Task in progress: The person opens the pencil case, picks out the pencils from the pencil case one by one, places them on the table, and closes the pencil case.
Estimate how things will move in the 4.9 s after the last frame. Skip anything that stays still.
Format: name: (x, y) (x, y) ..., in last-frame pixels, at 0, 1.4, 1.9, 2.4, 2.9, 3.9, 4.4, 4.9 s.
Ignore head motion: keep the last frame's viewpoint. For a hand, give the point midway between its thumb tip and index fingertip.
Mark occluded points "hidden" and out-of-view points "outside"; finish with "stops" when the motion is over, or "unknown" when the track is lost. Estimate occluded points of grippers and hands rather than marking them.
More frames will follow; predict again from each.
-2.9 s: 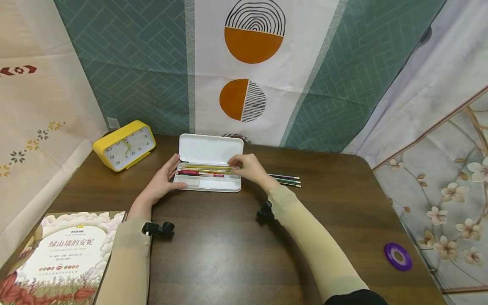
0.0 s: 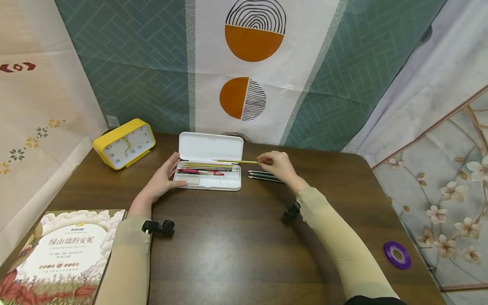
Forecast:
yellow pencil: (239, 162) (274, 180) (274, 182) (275, 182) (276, 182) (281, 182) stops
right hand: (257, 162) (289, 182) (288, 184) (288, 186) (288, 186) (281, 169) (255, 158) (233, 156)

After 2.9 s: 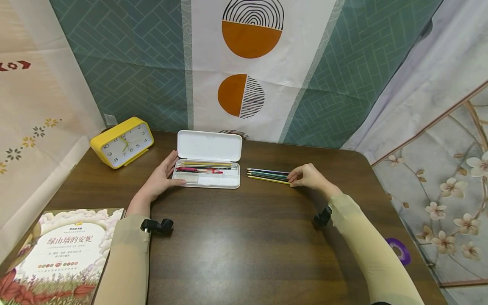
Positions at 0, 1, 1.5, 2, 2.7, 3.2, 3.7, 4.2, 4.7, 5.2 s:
right hand: (287, 183) (279, 167) (254, 156) (232, 154) (222, 162) (222, 164) stops

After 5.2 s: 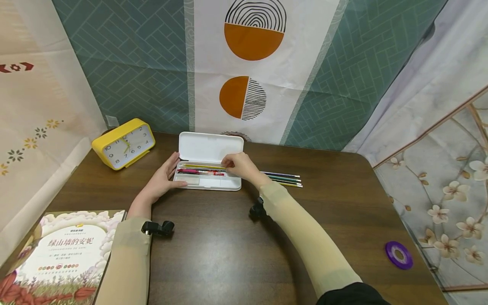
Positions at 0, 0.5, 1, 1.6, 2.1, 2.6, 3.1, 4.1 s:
yellow pencil: (210, 167) (210, 167) (209, 167) (213, 163) (235, 163) (262, 168) (269, 178) (276, 186)
right hand: (222, 168) (221, 168) (220, 167) (227, 161) (249, 162) (276, 168) (284, 177) (289, 186)

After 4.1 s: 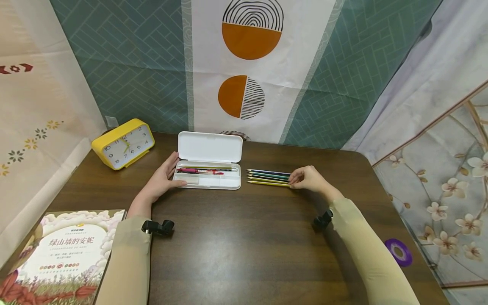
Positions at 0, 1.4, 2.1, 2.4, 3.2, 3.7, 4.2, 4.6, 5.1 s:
yellow pencil: (274, 184) (275, 184) (286, 186) stops
right hand: (288, 185) (287, 185) (267, 171) (253, 167) (225, 165) (222, 168) stops

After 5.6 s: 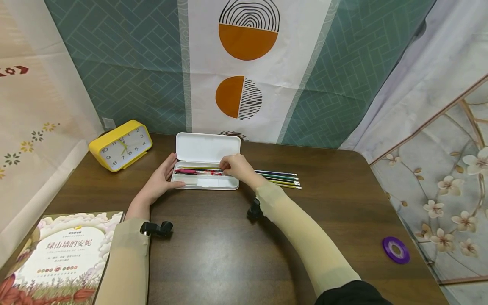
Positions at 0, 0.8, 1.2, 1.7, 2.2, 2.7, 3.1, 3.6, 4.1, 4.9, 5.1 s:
black patterned pencil: (207, 169) (207, 168) (209, 163) (219, 162) (247, 156) (266, 169) (270, 178) (272, 184) (272, 187) (272, 188) (281, 190)
right hand: (219, 171) (220, 166) (222, 166) (234, 161) (265, 157) (283, 171) (289, 179) (288, 183) (288, 186) (287, 186) (285, 180)

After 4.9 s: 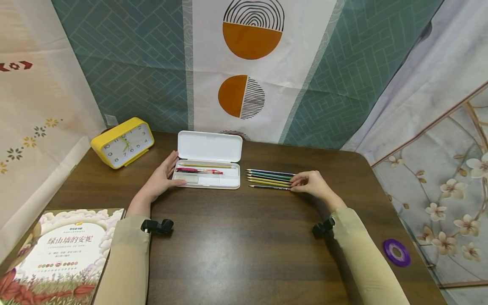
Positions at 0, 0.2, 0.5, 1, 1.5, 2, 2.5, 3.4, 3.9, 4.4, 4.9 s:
black patterned pencil: (276, 188) (286, 189) stops
right hand: (289, 186) (287, 180) (273, 170) (243, 156) (227, 157) (221, 165) (220, 168) stops

